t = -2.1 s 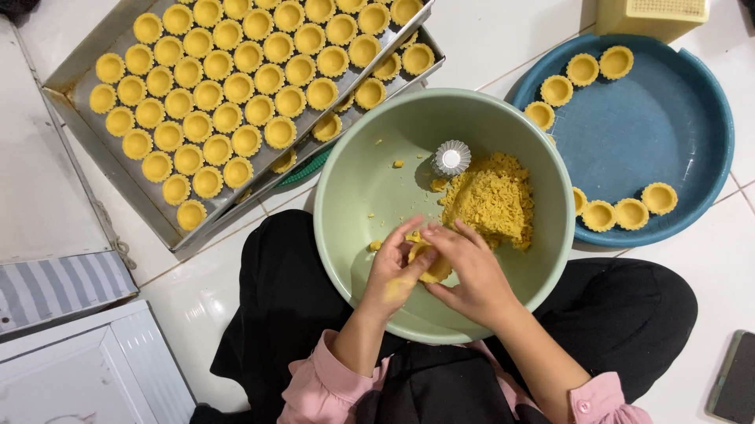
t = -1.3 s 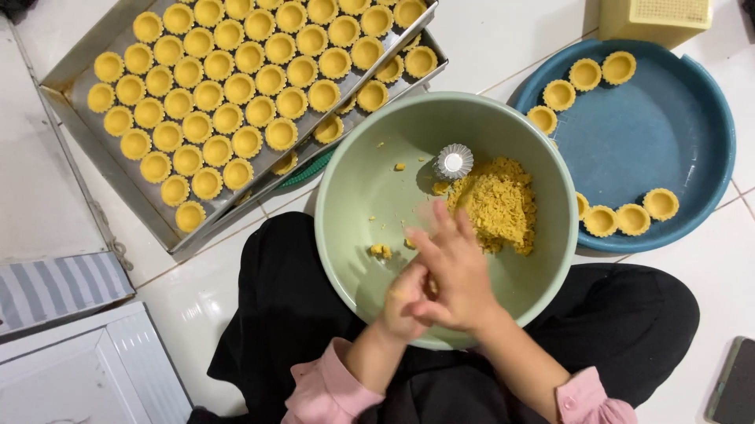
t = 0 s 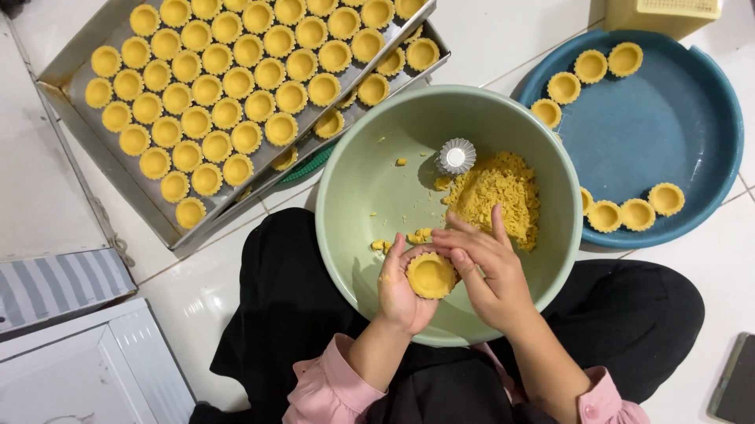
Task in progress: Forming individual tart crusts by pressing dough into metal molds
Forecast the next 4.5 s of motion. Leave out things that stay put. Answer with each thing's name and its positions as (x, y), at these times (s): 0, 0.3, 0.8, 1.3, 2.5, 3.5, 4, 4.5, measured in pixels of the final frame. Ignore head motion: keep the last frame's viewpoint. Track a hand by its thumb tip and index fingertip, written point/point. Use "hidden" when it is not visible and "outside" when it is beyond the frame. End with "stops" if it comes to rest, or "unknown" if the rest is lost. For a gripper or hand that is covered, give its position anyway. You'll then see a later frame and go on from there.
fluted metal tart mold lined with yellow dough: (431, 274) (429, 279) (428, 273) (426, 272) (673, 81) stops
lump of yellow dough: hidden hidden hidden hidden hidden hidden (467, 293) (468, 274)
left hand: (394, 237)/(438, 245) (394, 239)/(439, 249) (385, 234)/(449, 251) (386, 233)/(436, 249) (336, 251)/(376, 245) (376, 223)/(376, 210) stops
right hand: (455, 251)/(431, 243) (428, 266)/(428, 253) (425, 266)/(506, 219) (422, 262)/(421, 242) (629, 109)/(695, 72) (531, 217)/(525, 184) (497, 288)/(475, 283) (486, 273)/(488, 269)

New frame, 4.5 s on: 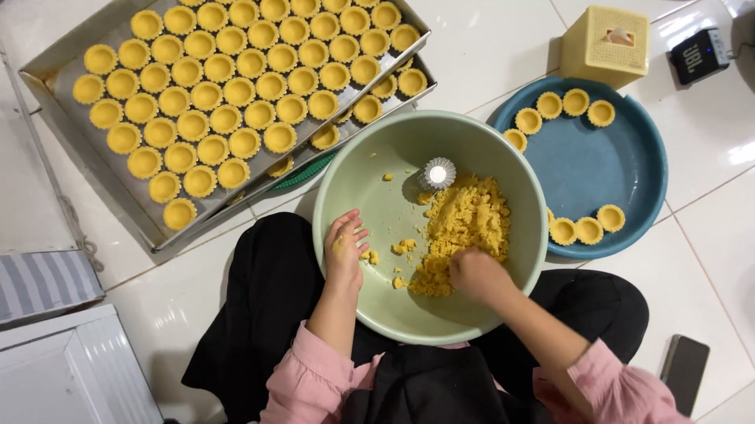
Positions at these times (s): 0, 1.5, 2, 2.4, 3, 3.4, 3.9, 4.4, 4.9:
lump of yellow dough: (439, 273) (414, 298) (407, 248) (409, 256) (406, 254) (399, 255) (392, 266) (386, 283) (393, 271)
left hand: (357, 219)/(355, 210) (353, 218)/(357, 209) (420, 250)/(424, 234) (365, 221)/(371, 218) (429, 261)/(415, 217) (391, 230)/(397, 226) (360, 219)/(398, 220) (333, 223)/(390, 204) (337, 223)/(354, 218)
right hand: (456, 271)/(457, 269) (411, 310)/(400, 301) (435, 232)/(387, 237) (389, 252)/(398, 225) (413, 274)/(417, 254) (425, 247)/(416, 240) (382, 261)/(388, 212) (375, 303)/(380, 241) (440, 162)/(462, 165)

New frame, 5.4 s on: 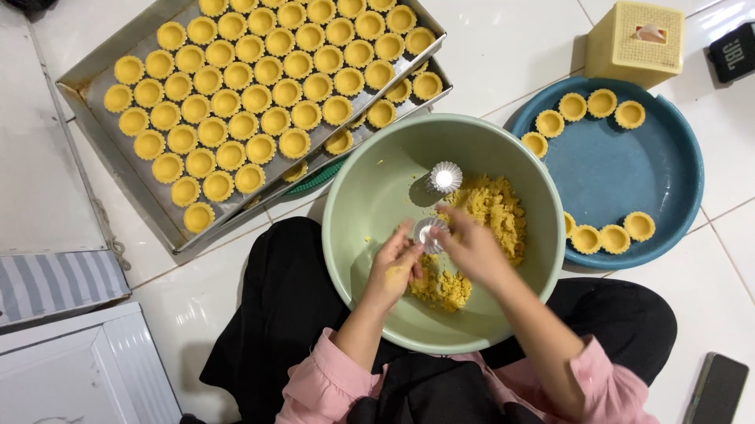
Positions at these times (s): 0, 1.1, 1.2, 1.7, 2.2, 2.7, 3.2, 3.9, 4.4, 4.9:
fluted metal tart mold: (431, 234) (428, 255) (432, 257) (425, 254) (433, 255) (432, 262) (432, 256) (435, 260) (433, 261) (401, 267)
lump of yellow dough: (415, 269) (428, 251) (431, 254) (425, 250) (432, 251) (431, 258) (430, 252) (435, 257) (432, 258) (401, 265)
left hand: (418, 246)/(409, 223) (422, 261)/(429, 234) (426, 267)/(433, 231) (426, 256)/(421, 235) (427, 260)/(423, 243) (419, 261)/(426, 246) (437, 261)/(422, 244) (433, 262)/(431, 245) (428, 266)/(432, 245) (400, 273)/(406, 249)
right hand: (438, 232)/(434, 201) (438, 262)/(437, 233) (431, 264)/(436, 238) (438, 263)/(430, 242) (440, 254)/(442, 242) (432, 260)/(431, 244) (446, 249)/(447, 238) (443, 256)/(441, 243) (442, 259)/(441, 245) (411, 271)/(424, 227)

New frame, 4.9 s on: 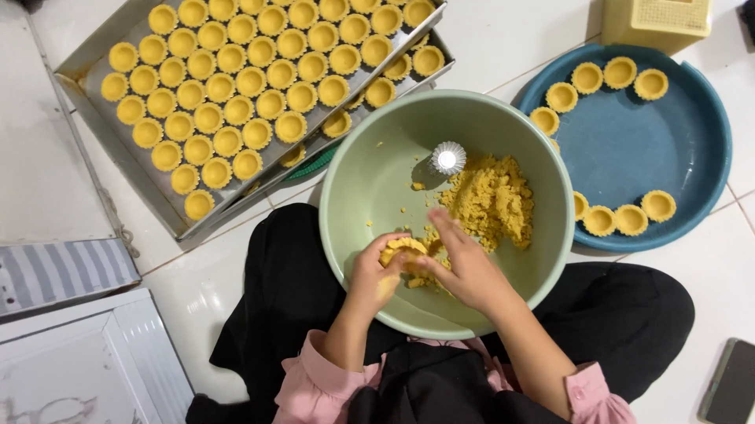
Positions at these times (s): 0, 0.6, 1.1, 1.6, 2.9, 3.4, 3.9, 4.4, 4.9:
fluted metal tart mold: (403, 253) (405, 256) (419, 257) (419, 257) (428, 262) (426, 264) (432, 264) (422, 256) (412, 257)
lump of yellow dough: (403, 251) (405, 253) (419, 255) (419, 256) (428, 260) (426, 263) (432, 262) (421, 260) (410, 257)
left hand: (403, 259)/(408, 234) (414, 255)/(408, 241) (429, 259)/(424, 244) (431, 252)/(428, 239) (435, 269)/(434, 240) (435, 263)/(431, 244) (440, 260)/(440, 241) (431, 257)/(433, 245) (428, 254)/(425, 242)
right hand: (413, 258)/(427, 212) (421, 278)/(433, 205) (434, 288)/(440, 212) (438, 310)/(437, 219) (426, 388)/(390, 311) (427, 359)/(406, 279) (427, 383)/(385, 302) (419, 338)/(410, 281) (427, 312)/(416, 250)

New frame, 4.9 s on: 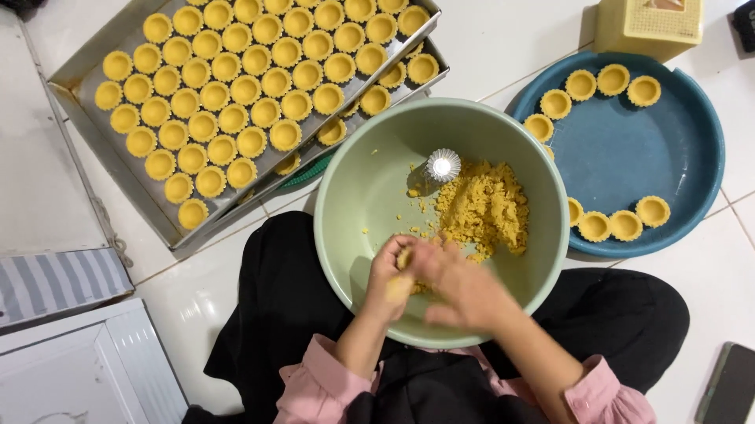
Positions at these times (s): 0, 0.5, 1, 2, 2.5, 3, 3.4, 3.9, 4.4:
fluted metal tart mold: (409, 258) (409, 255) (409, 254) (427, 256) (431, 257) (433, 261) (437, 263) (432, 263) (429, 270)
lump of yellow dough: (407, 258) (409, 255) (409, 254) (427, 256) (431, 257) (433, 259) (437, 262) (432, 261) (429, 270)
left hand: (425, 255)/(423, 242) (419, 247)/(413, 235) (416, 244)/(414, 234) (425, 263)/(435, 226) (424, 266)/(430, 225) (423, 270)/(438, 233) (426, 269)/(438, 229) (429, 269)/(438, 238) (423, 270)/(432, 236)
right hand: (424, 312)/(414, 251) (425, 309)/(431, 236) (430, 303)/(433, 230) (431, 255)/(432, 240) (439, 252)/(440, 243) (434, 260)/(437, 247) (434, 262)/(439, 249) (438, 258)/(441, 248) (457, 252)/(451, 241)

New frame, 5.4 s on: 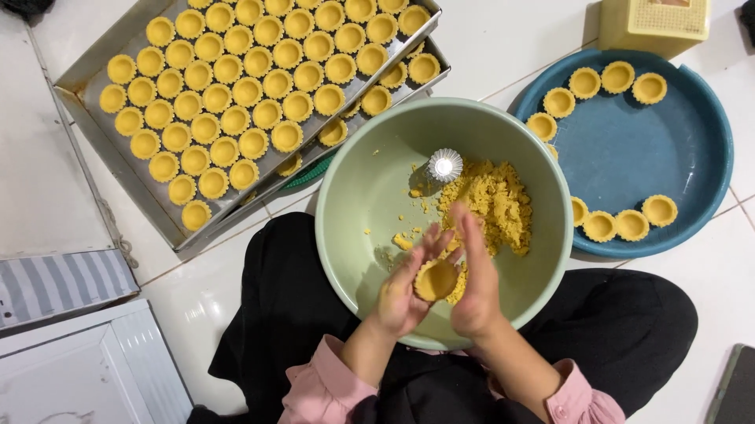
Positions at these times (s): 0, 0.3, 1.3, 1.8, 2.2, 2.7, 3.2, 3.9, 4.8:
fluted metal tart mold: (435, 280) (426, 285) (448, 281) (441, 284) (426, 284) (427, 291) (421, 281) (423, 279) (678, 125)
lump of yellow dough: (435, 280) (426, 285) (448, 281) (441, 284) (426, 284) (427, 291) (421, 281) (423, 279) (678, 125)
left hand: (417, 251)/(438, 223) (422, 257)/(442, 228) (415, 253)/(447, 234) (408, 252)/(448, 233) (387, 245)/(442, 245) (391, 247)/(440, 270) (378, 235)/(442, 259) (401, 241)/(440, 232) (382, 245)/(422, 230)
right hand: (473, 314)/(469, 214) (406, 289)/(433, 215) (482, 265)/(458, 224) (467, 288)/(428, 234) (454, 269)/(428, 233) (424, 278)/(424, 267) (417, 276)/(471, 218) (442, 292)/(452, 223) (642, 144)/(751, 80)

